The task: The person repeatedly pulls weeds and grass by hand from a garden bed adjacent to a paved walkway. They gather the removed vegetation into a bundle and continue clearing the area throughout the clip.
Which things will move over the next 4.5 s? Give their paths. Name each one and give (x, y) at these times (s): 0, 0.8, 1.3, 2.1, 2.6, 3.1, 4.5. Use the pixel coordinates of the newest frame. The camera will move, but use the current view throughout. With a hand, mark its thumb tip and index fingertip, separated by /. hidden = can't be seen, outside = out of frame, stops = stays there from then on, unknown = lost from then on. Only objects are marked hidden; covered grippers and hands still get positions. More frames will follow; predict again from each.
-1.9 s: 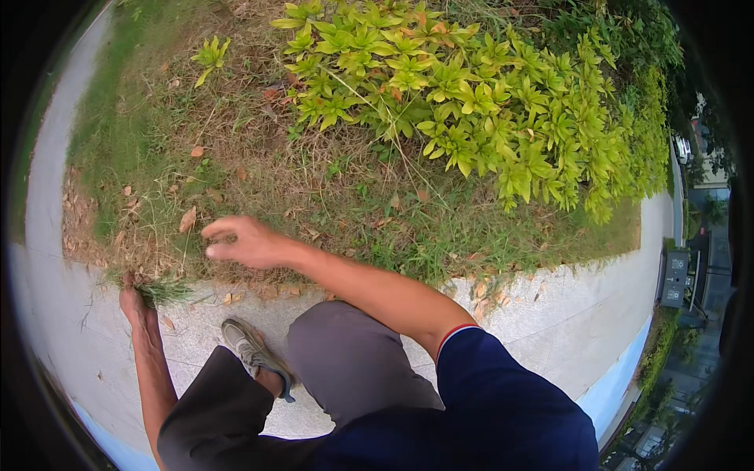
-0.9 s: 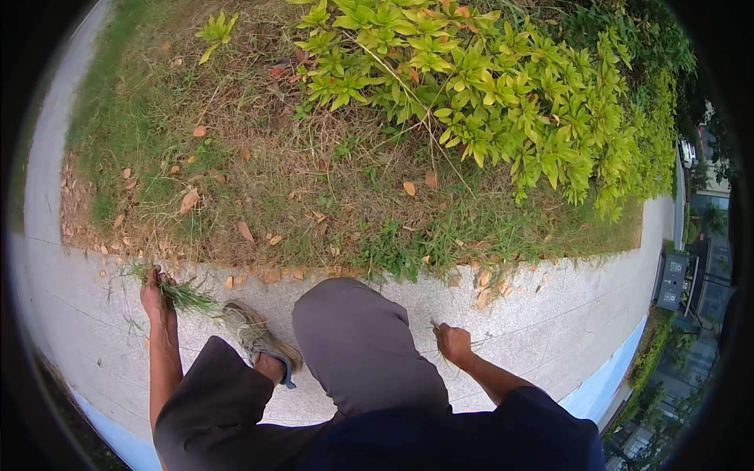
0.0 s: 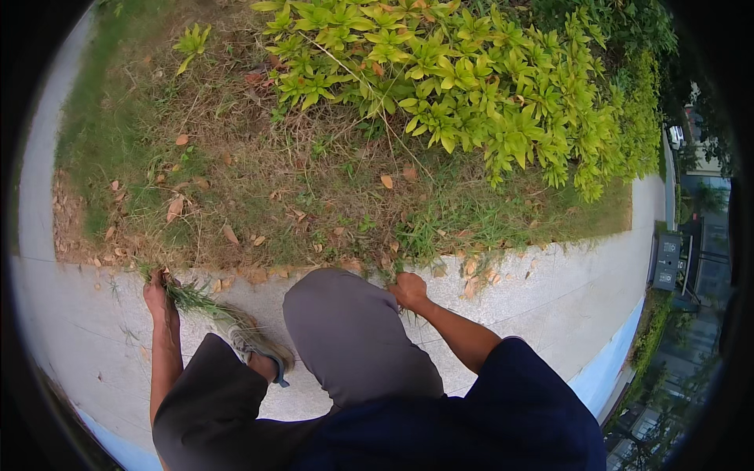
bundle of green grass and weeds: (188, 297) (195, 298) (211, 254) (199, 282) (204, 285) (216, 267) (211, 276)
tuft of long green grass: (422, 235) hidden hidden (406, 244) (473, 243) (291, 215) hidden
left hand: (155, 266)/(163, 271) (164, 264)/(172, 270) (195, 219)/(202, 227) (176, 249)/(182, 253) (181, 249)/(183, 252) (201, 232)/(205, 235) (186, 249)/(187, 250)
right hand: (391, 287)/(399, 288) (379, 235)/(385, 233) (213, 259)/(216, 236) (392, 266)/(396, 267) (473, 259)/(480, 256) (278, 218)/(293, 227) (375, 213)/(376, 202)

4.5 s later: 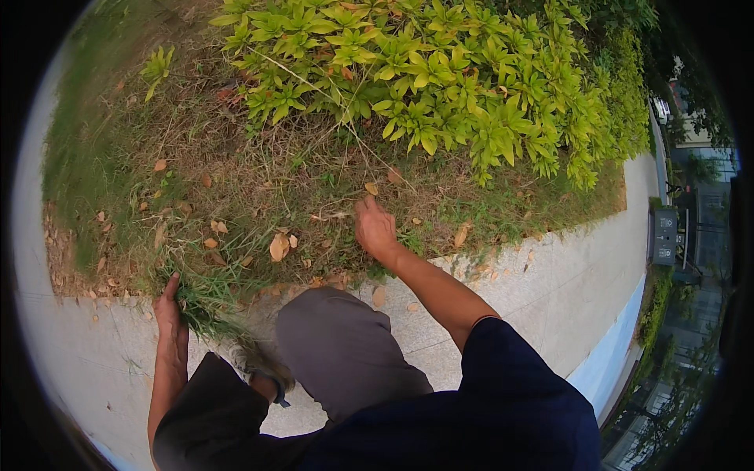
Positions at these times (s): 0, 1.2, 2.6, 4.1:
bundle of green grass and weeds: (203, 300) (206, 306) (206, 315) (185, 317)
left hand: (175, 275)/(177, 275) (176, 282)/(177, 280) (174, 292)/(176, 292) (156, 306)/(166, 312)
right hand: (363, 222)/(363, 209) (421, 210)/(428, 208) (308, 172)/(306, 162) (294, 128)/(299, 127)

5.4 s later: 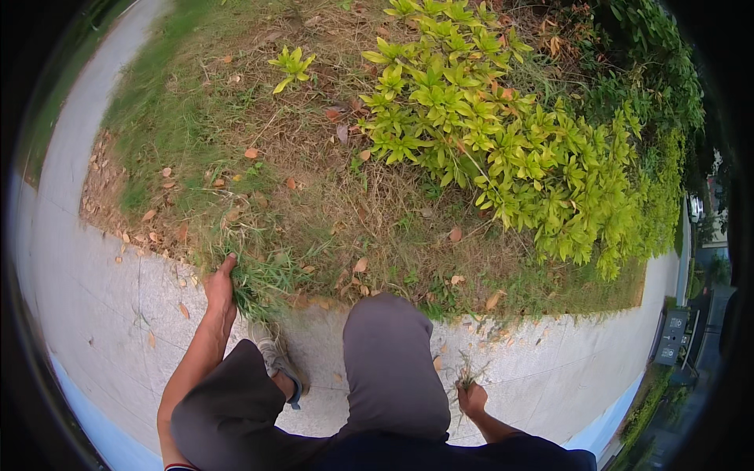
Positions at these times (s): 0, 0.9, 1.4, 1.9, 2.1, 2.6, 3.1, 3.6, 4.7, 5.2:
bundle of green grass and weeds: (259, 286) (260, 296) (280, 292) (272, 255) (232, 255) (157, 401) outside hidden hidden hidden
left hand: (234, 255)/(233, 254) (241, 263)/(239, 264) (266, 260)/(264, 262) (254, 210)/(260, 224) (216, 208)/(224, 218) (136, 385)/(132, 380) (117, 470)/(115, 466) unknown
right hand: (458, 388)/(466, 391) (401, 253)/(406, 253) (407, 311)/(412, 313) (262, 222)/(271, 224) (221, 237)/(227, 223) (249, 339)/(260, 313) (596, 387)/(601, 383) (386, 319)/(407, 337) (122, 38)/(118, 52) outside

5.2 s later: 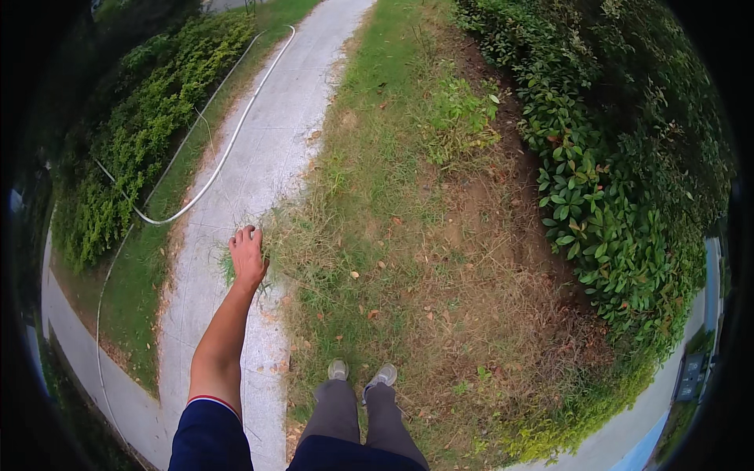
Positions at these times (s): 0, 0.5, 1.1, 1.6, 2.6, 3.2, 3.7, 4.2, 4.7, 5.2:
bundle of green grass and weeds: (245, 261) (293, 231) hidden hidden hidden hidden hidden hidden hidden hidden
small bunch of leafy grass stems: hidden hidden hidden hidden hidden hidden hidden hidden (452, 265) (465, 223)
left hand: (264, 258)/(259, 233) (283, 257)/(282, 244) (311, 316)/(309, 308) (391, 343)/(387, 339) (395, 349)/(391, 347) (380, 302)/(386, 307) (378, 233)/(382, 238) (397, 229)/(398, 234) (421, 277)/(415, 282) (399, 201)/(401, 210)
right hand: (456, 448)/(454, 448) (429, 466)/(428, 465) (483, 386)/(485, 388) (494, 347)/(498, 350) (448, 340)/(444, 347) (387, 300)/(386, 309) (454, 268)/(455, 270) (457, 269)/(459, 273) (442, 281)/(449, 283) (458, 228)/(462, 232)

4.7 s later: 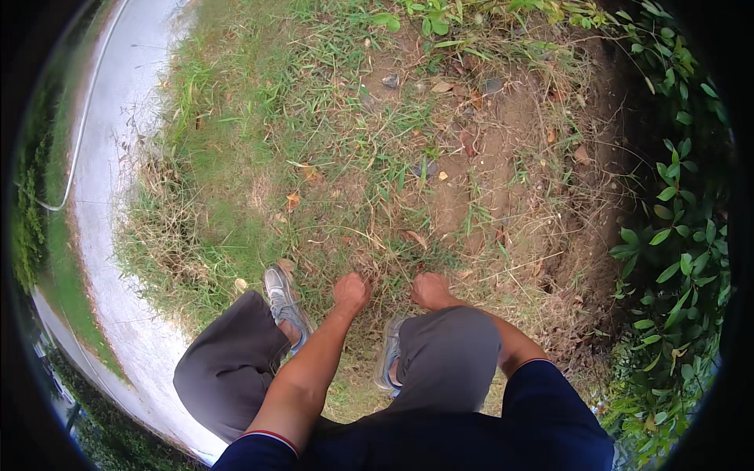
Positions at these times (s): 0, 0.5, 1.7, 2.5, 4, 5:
small bunch of leafy grass stems: (434, 259) (480, 196) (522, 224) (479, 219) (436, 165) (209, 141)
left hand: (369, 279)/(358, 285) (295, 152)/(305, 175) (237, 117)/(243, 144) (254, 117)/(259, 142) (118, 199)/(141, 215) (211, 163)/(217, 164)
right hand: (407, 294)/(421, 294) (461, 206)/(467, 213) (514, 243)/(505, 259) (474, 236)/(479, 234) (436, 192)/(439, 195) (220, 242)/(219, 177)

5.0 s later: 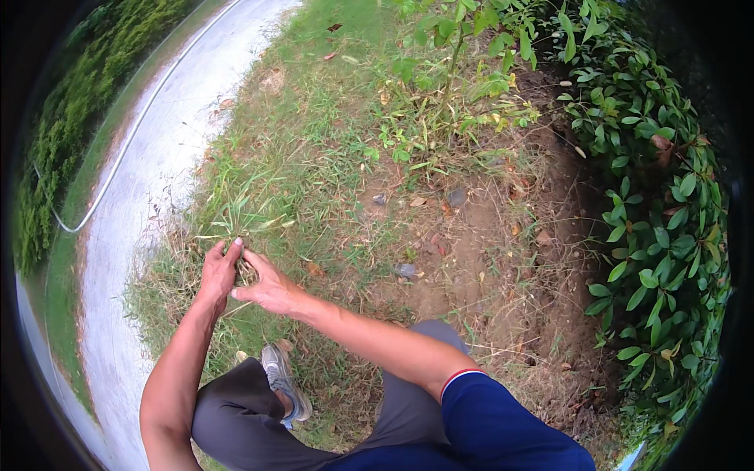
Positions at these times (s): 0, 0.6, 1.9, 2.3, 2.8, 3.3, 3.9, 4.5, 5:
weed with long yellow-green blades: hidden hidden (460, 155) (460, 155) (460, 155) (460, 155) (471, 147) (467, 148) (471, 175)
left hand: (240, 240)/(242, 244) (132, 300)/(114, 309) (392, 193)/(386, 184) (395, 191)/(388, 198) (423, 178)/(419, 170) (409, 190)/(407, 191) (457, 163)/(457, 151) (454, 162)/(447, 163) (444, 188)/(436, 189)
right hand: (240, 294)/(244, 252) (300, 256)/(305, 245) (447, 297)/(464, 294) (441, 302)/(462, 290) stops

